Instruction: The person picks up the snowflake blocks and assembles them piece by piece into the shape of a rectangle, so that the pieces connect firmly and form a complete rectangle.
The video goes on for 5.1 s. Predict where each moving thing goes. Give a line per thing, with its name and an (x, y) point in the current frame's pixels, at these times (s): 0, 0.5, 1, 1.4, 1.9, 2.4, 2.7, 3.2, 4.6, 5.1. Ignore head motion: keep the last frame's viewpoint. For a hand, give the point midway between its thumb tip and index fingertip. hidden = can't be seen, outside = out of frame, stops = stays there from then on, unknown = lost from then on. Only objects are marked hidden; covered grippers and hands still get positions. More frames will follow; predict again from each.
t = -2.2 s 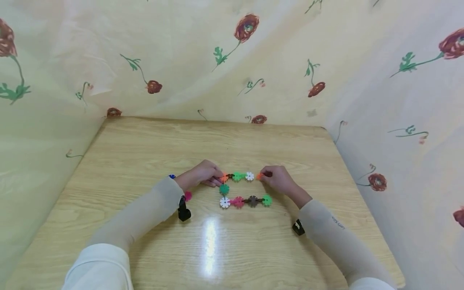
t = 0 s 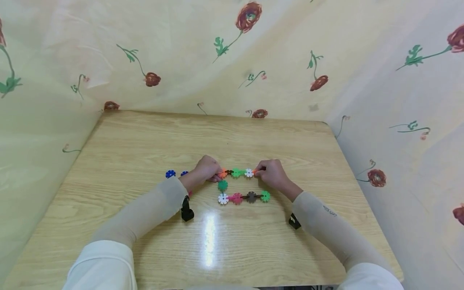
orange snowflake block: (256, 172) (256, 171) (256, 171) (256, 172) (256, 172) (256, 172) (256, 172) (256, 172) (253, 167) (233, 168)
pink snowflake block: (187, 191) (187, 191) (187, 191) (182, 190) (205, 186) (267, 166) (263, 171) (263, 172) (259, 167) (236, 163)
left hand: (229, 171) (230, 171) (217, 159) (212, 154) (219, 166) (227, 170) (230, 171) (230, 171) (227, 170) (220, 195)
right hand: (262, 174) (262, 174) (242, 172) (194, 189) (213, 187) (274, 165) (272, 169) (271, 169) (271, 161) (276, 157)

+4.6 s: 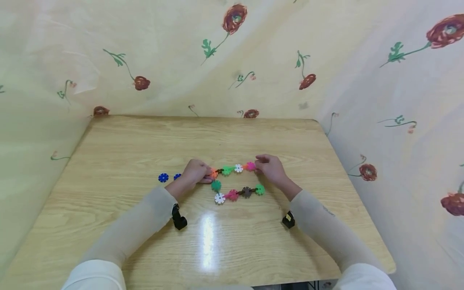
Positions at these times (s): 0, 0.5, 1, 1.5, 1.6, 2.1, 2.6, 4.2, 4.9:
multicolored snowflake block assembly: (235, 182) (229, 191) (221, 195) (221, 198) (221, 198) (221, 198) (223, 194) (223, 197) (228, 210)
orange snowflake block: (245, 168) (225, 169) (208, 179) (209, 179) (209, 179) (209, 179) (210, 179) stops
pink snowflake block: (251, 167) (228, 165) (209, 172) (209, 172) (209, 172) (209, 172) (211, 173) (210, 176) (210, 177)
blue snowflake block: (177, 176) (177, 176) (177, 176) (178, 177) (180, 176) (220, 162) (221, 170) (218, 175) (218, 174)
blue snowflake block: (164, 177) (164, 177) (164, 177) (164, 177) (164, 177) (164, 177) (164, 177) (164, 177) (195, 165)
left hand: (219, 171) (212, 197) (210, 216) (201, 202) (200, 196) (211, 170) (218, 170) (218, 169) (197, 179)
right hand: (263, 160) (268, 157) (210, 160) (189, 176) (190, 172) (226, 162) (229, 171) (206, 162) (167, 170)

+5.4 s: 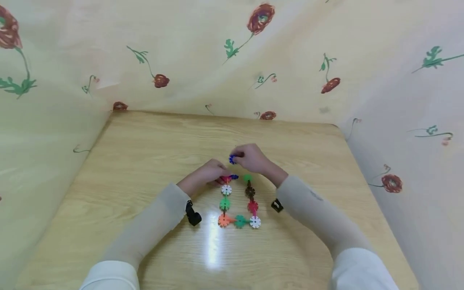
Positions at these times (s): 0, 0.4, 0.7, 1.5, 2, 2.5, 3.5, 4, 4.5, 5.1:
multicolored snowflake block assembly: (239, 201) (240, 200) (240, 200) (239, 199) (236, 199) (233, 199) stops
orange snowflake block: (226, 184) (226, 184) (225, 184) (224, 183) (221, 184) (217, 184) stops
pink snowflake block: (226, 180) (226, 178) (224, 178) (224, 177) (220, 177) (217, 177) stops
blue snowflake block: (233, 176) (233, 176) (231, 175) (229, 174) (227, 176) (226, 176) stops
blue snowflake block: (233, 160) (246, 171) (240, 172) (236, 172) (233, 176) (233, 176) (232, 177) (232, 175) stops
pink snowflake block: (176, 195) (176, 195) (176, 195) (176, 195) (176, 195) (176, 195) (228, 170) (240, 171) stops
left hand: (237, 175) (235, 175) (233, 174) (232, 173) (228, 175) (222, 169) stops
right hand: (236, 159) (252, 170) (247, 170) (243, 172) (254, 165) (226, 177) (234, 174) (248, 173) stops

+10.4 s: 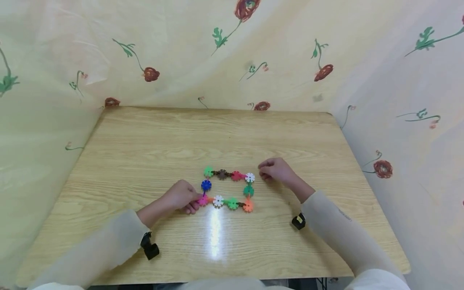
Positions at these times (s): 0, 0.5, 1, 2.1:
left hand: (209, 201) (208, 190) (211, 184) unknown
right hand: (267, 168) (262, 185) (259, 181) unknown

